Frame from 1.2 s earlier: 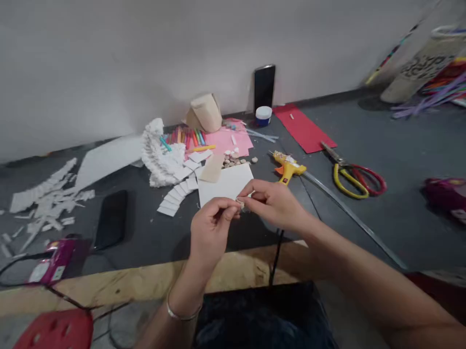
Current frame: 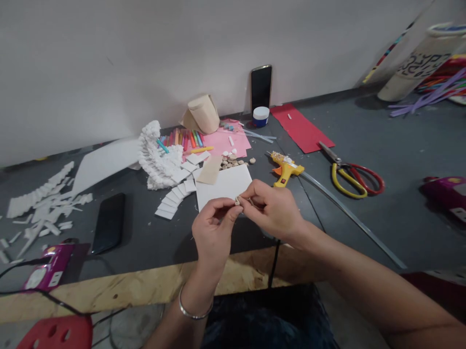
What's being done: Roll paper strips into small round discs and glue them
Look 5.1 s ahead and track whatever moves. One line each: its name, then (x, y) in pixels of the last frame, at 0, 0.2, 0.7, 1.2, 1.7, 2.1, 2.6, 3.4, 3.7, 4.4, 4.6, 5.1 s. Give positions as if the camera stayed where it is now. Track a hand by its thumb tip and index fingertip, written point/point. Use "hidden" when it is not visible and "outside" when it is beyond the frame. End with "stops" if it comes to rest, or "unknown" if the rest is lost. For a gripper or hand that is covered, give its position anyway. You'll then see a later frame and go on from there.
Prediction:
left hand: (240, 205)/(235, 204) (235, 203)/(234, 203) (233, 206)/(234, 207) (230, 198)/(234, 200) (233, 201)/(231, 200) (230, 202)/(227, 200) (232, 204)/(229, 200) (234, 210)/(230, 207) (235, 213)/(229, 212) (236, 207)/(231, 206) stops
right hand: (242, 200)/(247, 203) (242, 201)/(247, 204) (240, 206)/(243, 209) (240, 206)/(243, 208) (235, 203)/(238, 204) (234, 203)/(240, 204) (235, 205)/(237, 205) (237, 206)/(239, 207) (236, 208)/(239, 209) (238, 204)/(240, 205) stops

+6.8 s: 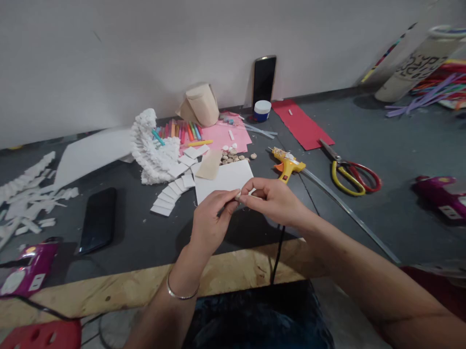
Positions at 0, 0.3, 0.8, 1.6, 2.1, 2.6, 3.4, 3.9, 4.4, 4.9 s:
left hand: (237, 202)/(244, 193) (239, 203)/(242, 201) (243, 199)/(244, 191) (243, 199)/(240, 196) (240, 199)/(240, 194) (244, 205)/(238, 203) (242, 205)/(244, 196) (241, 205)/(240, 202) (244, 204)/(240, 199) (242, 206)/(244, 203)

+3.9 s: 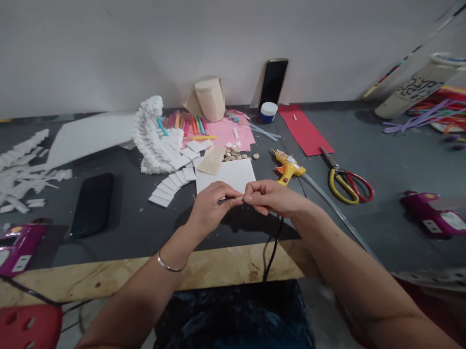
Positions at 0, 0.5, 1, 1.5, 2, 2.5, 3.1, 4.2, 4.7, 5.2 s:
right hand: (243, 199)/(249, 204) (242, 198)/(239, 203) (240, 202)/(243, 205) (244, 201)/(245, 204) (240, 200)/(245, 202) (245, 197)/(249, 202) (242, 196)/(238, 199) (243, 198)/(245, 204) (237, 199)/(243, 204) (241, 192)/(242, 200)

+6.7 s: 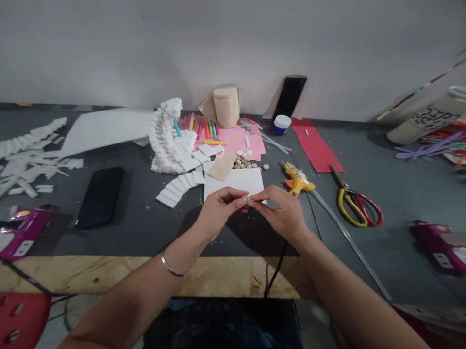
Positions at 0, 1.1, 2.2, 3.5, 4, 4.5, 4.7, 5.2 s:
left hand: (250, 199)/(247, 196) (247, 203)/(246, 206) (249, 205)/(250, 208) (248, 196)/(243, 199) (252, 200)/(246, 203) (252, 198)/(250, 194) (251, 196)/(248, 193) (245, 194)/(240, 194)
right hand: (251, 200)/(250, 203) (248, 200)/(252, 204) (248, 203)/(253, 207) (252, 198)/(250, 191) (252, 198)/(249, 203) (252, 197)/(252, 201) stops

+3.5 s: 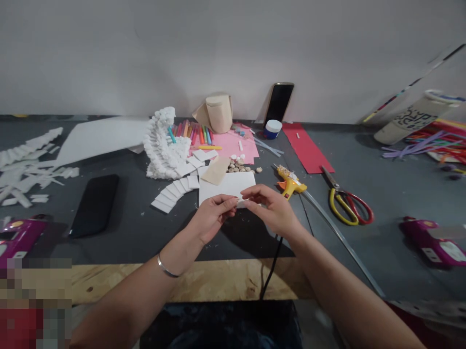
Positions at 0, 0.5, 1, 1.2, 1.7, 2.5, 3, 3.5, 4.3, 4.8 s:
small beige paper strip coil: (240, 200) (241, 202) (243, 200) (242, 201) (238, 199) (238, 201) (240, 202) (240, 204) (228, 192) (225, 190)
left hand: (240, 200)/(236, 203) (244, 203)/(239, 207) (244, 202)/(243, 198) (243, 200)/(241, 197) (238, 198)/(233, 198) (240, 199)/(236, 200) (242, 206)/(243, 198) (241, 204)/(240, 207) (229, 194)/(226, 193) (226, 193)/(223, 193)
right hand: (245, 201)/(243, 195) (245, 202)/(243, 206) (245, 201)/(246, 205) (246, 200)/(247, 205) (247, 201)/(247, 205) (239, 205)/(239, 203) (241, 202)/(242, 202) (240, 203)/(242, 211) (281, 188)/(291, 192) (286, 183)/(294, 181)

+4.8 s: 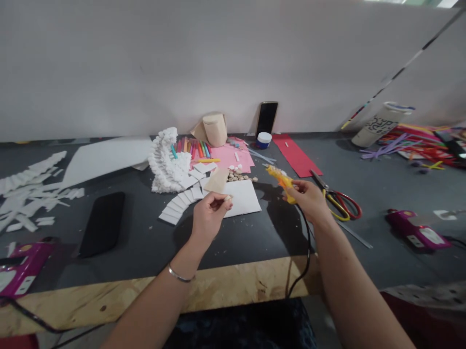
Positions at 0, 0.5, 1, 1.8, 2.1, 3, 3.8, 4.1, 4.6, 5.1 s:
yellow hot glue gun: (283, 181) (289, 175) (273, 197) (261, 210) (264, 207) (289, 184) (280, 185) stops
right hand: (283, 187)/(290, 185) (284, 182)/(279, 181) (260, 205)/(257, 207) (249, 220)/(257, 222) (250, 218)/(258, 220) (278, 185)/(271, 192) (284, 188)/(278, 190) (272, 204)/(263, 200) (244, 207)/(232, 195) (246, 211)/(234, 199)

